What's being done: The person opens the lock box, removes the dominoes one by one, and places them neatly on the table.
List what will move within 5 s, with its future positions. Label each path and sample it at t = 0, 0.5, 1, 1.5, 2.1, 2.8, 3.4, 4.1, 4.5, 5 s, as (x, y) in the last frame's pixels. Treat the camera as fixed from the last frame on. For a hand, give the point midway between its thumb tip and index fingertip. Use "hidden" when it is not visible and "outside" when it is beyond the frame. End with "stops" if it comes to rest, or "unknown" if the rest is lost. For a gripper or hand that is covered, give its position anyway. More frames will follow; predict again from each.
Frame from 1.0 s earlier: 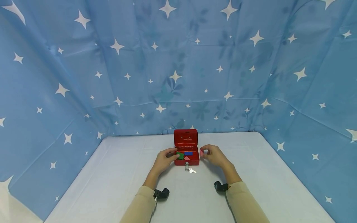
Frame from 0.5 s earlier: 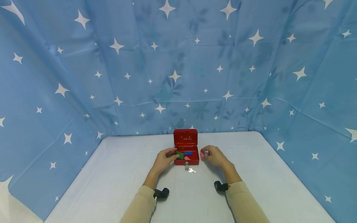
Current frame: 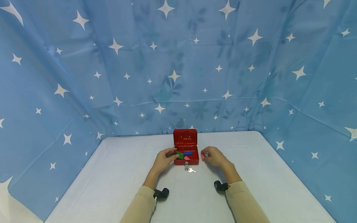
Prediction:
right hand: (205, 157) (205, 158) (204, 157) (202, 151) (199, 150) (194, 152) (191, 154) stops

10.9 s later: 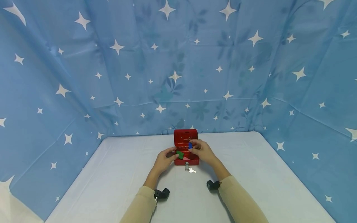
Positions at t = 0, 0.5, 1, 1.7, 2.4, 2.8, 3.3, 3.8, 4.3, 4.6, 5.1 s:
blue domino: (191, 146) (195, 145) (198, 145) (200, 146) (202, 147) (203, 148) (203, 149) (205, 150) (206, 152) (207, 153) (207, 155)
right hand: (192, 146) (196, 144) (199, 145) (202, 146) (204, 148) (205, 148) (206, 149) (207, 152) (207, 154) stops

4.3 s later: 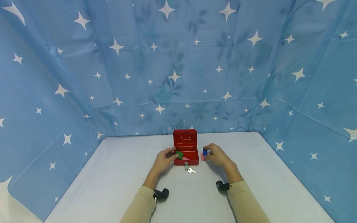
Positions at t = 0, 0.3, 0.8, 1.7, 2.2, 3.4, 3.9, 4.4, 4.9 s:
right hand: (207, 154) (207, 155) (208, 156) (209, 158) (209, 157) (206, 155) (199, 149) (193, 151) (190, 153)

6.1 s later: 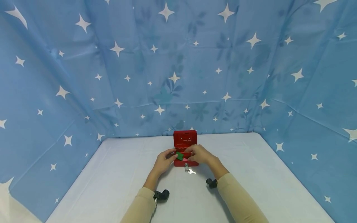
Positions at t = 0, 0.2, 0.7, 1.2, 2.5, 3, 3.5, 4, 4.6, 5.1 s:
pink domino: (185, 160) (185, 160) (185, 160) (185, 159) (186, 157) (187, 157) (187, 155) (188, 149) stops

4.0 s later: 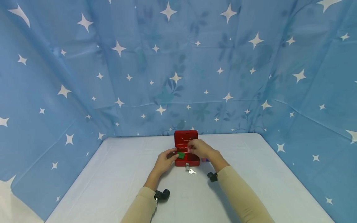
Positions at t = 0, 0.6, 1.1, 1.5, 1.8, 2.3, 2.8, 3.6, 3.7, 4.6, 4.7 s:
pink domino: (189, 149) (190, 149) (191, 150) (192, 151) (194, 150) (197, 149) (200, 149) (204, 149) (204, 149) (207, 149) (208, 150)
right hand: (190, 151) (191, 150) (192, 150) (193, 151) (195, 150) (199, 148) (201, 149) (205, 150) (205, 150) (209, 151) (209, 151)

